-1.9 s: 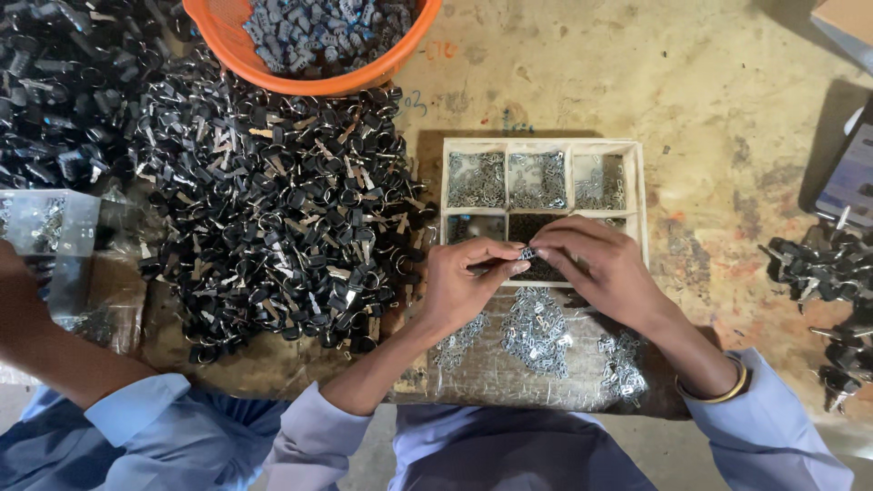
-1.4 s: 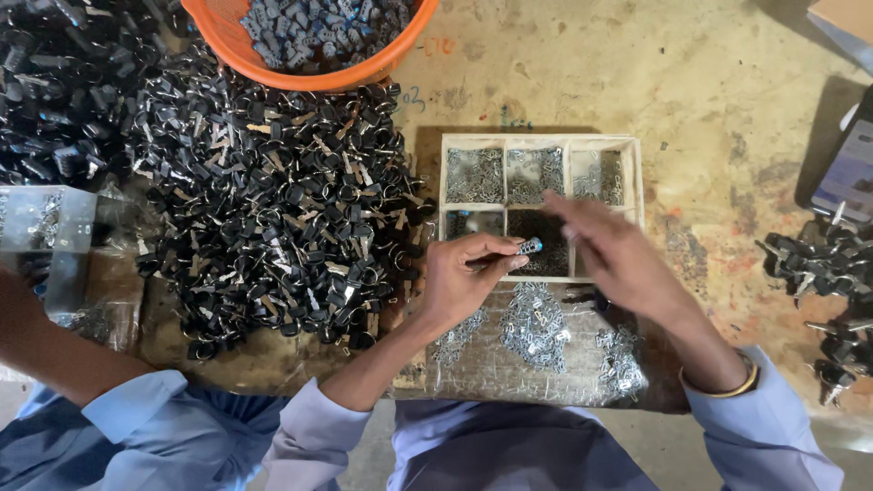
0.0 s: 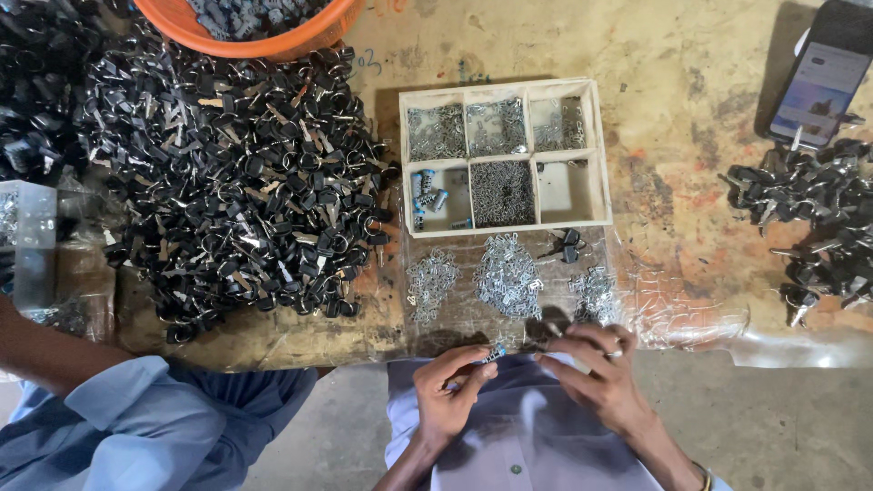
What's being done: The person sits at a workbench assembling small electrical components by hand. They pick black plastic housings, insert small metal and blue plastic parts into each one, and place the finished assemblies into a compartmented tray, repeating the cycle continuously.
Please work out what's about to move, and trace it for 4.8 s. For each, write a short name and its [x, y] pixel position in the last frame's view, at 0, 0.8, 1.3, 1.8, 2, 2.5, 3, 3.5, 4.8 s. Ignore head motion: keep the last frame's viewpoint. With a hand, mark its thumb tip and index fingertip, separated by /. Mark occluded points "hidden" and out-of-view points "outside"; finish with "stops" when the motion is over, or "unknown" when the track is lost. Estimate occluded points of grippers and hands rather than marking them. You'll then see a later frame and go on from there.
small lock cylinder with blue tip: [494, 353] [501, 349] [490, 348] [487, 347] [488, 344] [493, 343] [487, 347] [449, 345] [496, 342]
left hand: [489, 368]/[485, 353] [495, 364]/[490, 348] [489, 365]/[479, 348] [486, 363]/[476, 348] [486, 361]/[478, 346] [491, 358]/[482, 342] [484, 361]/[477, 345] [451, 361]/[440, 348] [488, 361]/[486, 346]
right hand: [552, 371]/[539, 358] [520, 360]/[514, 345] [553, 343]/[579, 300] [540, 362]/[554, 318] [562, 379]/[546, 362] [519, 354]/[513, 342] [499, 354]/[493, 339] [471, 344]/[469, 298] [506, 357]/[509, 334]

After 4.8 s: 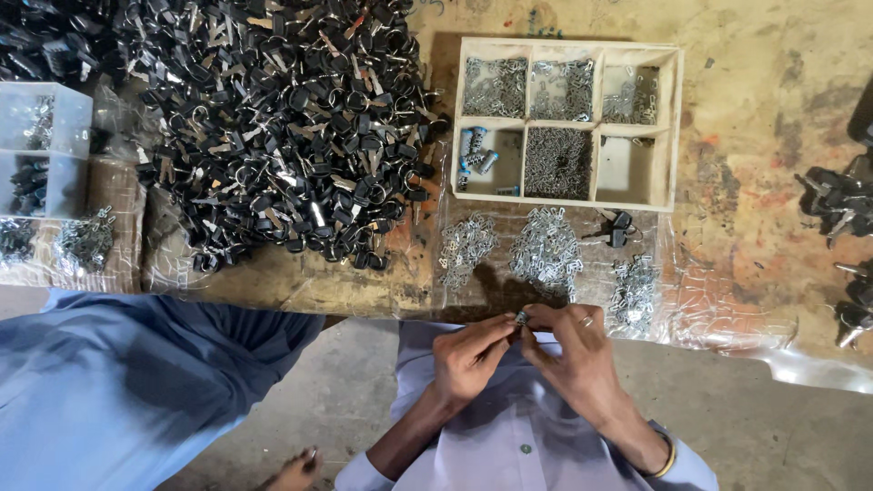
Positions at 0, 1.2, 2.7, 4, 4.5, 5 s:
right hand: [528, 335]/[536, 313] [530, 330]/[536, 318] [579, 343]/[577, 323] [533, 338]/[543, 323] [584, 321]/[607, 284] [551, 343]/[547, 330]

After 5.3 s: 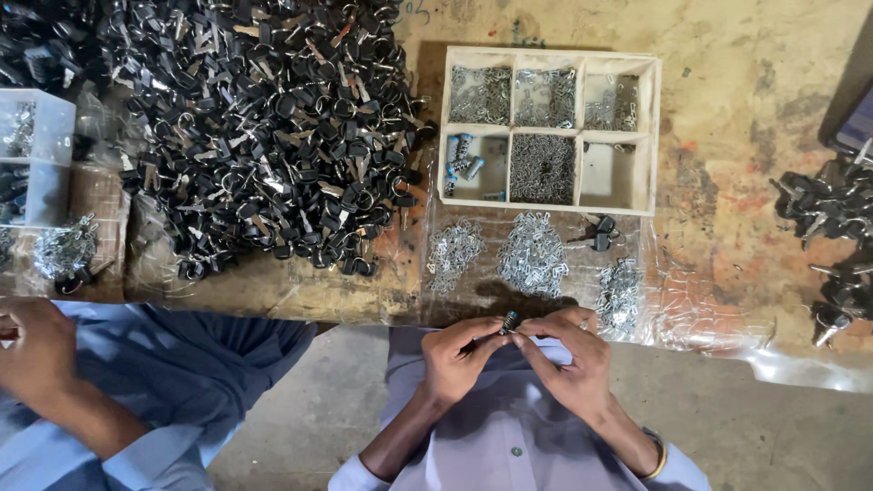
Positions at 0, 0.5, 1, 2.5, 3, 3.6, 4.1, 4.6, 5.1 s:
small lock cylinder with blue tip: [509, 323] [522, 332] [517, 344] hidden hidden hidden hidden hidden hidden
small lock cylinder with blue tip: [473, 166] [473, 166] [473, 166] [473, 166] [473, 166] [481, 168] [487, 169] [522, 178] [521, 166]
black-headed keys on a ring: hidden hidden hidden hidden hidden [831, 285] [602, 245] [607, 241] [613, 237]
left hand: [503, 337]/[495, 321] [508, 349]/[508, 339] [514, 351]/[509, 335] [524, 377]/[519, 336] [474, 233]/[472, 217] [480, 177]/[475, 158] [489, 180]/[490, 164] [528, 190]/[529, 167] [523, 181]/[522, 157]
right hand: [521, 337]/[527, 323] [523, 354]/[528, 320] [601, 263]/[615, 240] [778, 262]/[789, 254] [853, 272]/[855, 267] [826, 259]/[839, 257] [606, 255]/[613, 241] [579, 206]/[578, 190] [555, 175]/[550, 160]

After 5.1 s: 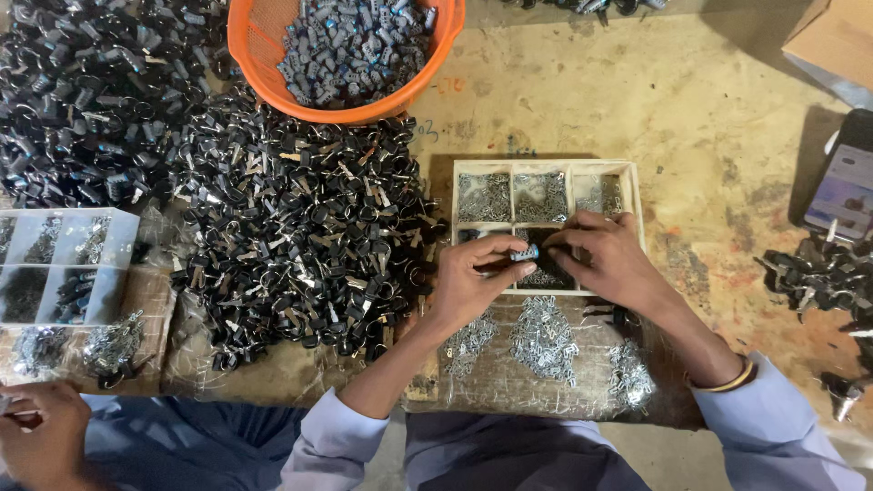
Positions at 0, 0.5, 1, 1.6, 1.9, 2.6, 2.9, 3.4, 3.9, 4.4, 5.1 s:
right hand: [556, 259]/[551, 247] [557, 243]/[560, 232] [546, 261]/[535, 249] [543, 259]/[534, 250] [541, 260]/[534, 250] [544, 265]/[535, 255] [546, 266]/[535, 256] [546, 263]/[539, 256] [554, 252]/[545, 235] [556, 252]/[560, 242] [542, 259]/[536, 249]

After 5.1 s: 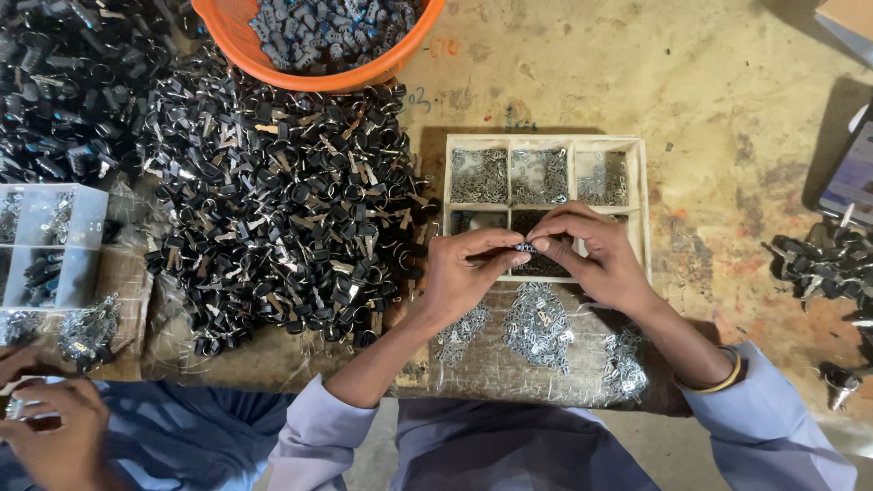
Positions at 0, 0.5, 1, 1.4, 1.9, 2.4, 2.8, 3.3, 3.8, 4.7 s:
small lock cylinder with blue tip: [524, 247] [531, 246] [525, 248] [530, 244] [530, 246] [528, 246] [528, 247] [526, 248] [533, 247] [477, 311]
left hand: [520, 255]/[522, 236] [519, 256]/[519, 243] [520, 257]/[519, 245] [520, 256]/[519, 243] [519, 256]/[518, 244] [520, 258]/[518, 245] [520, 257]/[517, 245] [520, 258]/[518, 245] [521, 260]/[519, 248] [469, 326]/[457, 312]
right hand: [539, 247]/[532, 236] [547, 240]/[543, 230] [540, 250]/[531, 240] [544, 255]/[546, 240] [548, 241]/[538, 231] [542, 246]/[534, 234] [545, 246]/[536, 234] [545, 250]/[540, 236] [554, 230]/[549, 214] [544, 367]/[565, 363]

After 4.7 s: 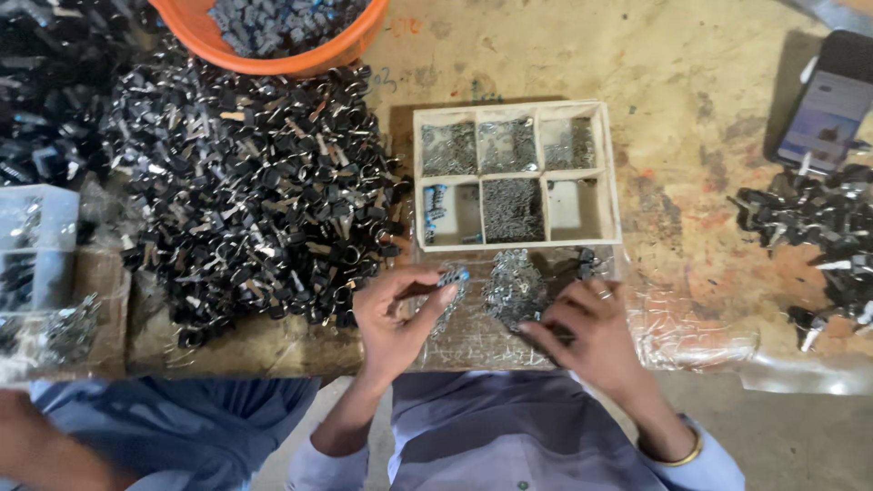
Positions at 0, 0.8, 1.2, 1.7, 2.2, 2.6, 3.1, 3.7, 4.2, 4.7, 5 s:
small lock cylinder with blue tip: [454, 277] [453, 359] [465, 362] [479, 359] [480, 358] [473, 357] [501, 360] [496, 359] [497, 361] [507, 359] [504, 362]
left hand: [448, 292]/[435, 279] [451, 373]/[441, 356] [464, 376]/[454, 359] [475, 371]/[468, 355] [473, 372]/[470, 357] [471, 372]/[465, 355] [498, 373]/[492, 356] [490, 373]/[485, 358] [493, 374]/[487, 358] stops
right hand: [526, 329]/[546, 324] [487, 371]/[489, 326] [494, 381]/[485, 352] [519, 355]/[508, 339] [494, 369]/[491, 355] [509, 385]/[506, 375] [522, 370]/[529, 358] [522, 365]/[520, 335] [527, 386]/[525, 377] [521, 375]/[518, 346] [520, 377]/[520, 359]

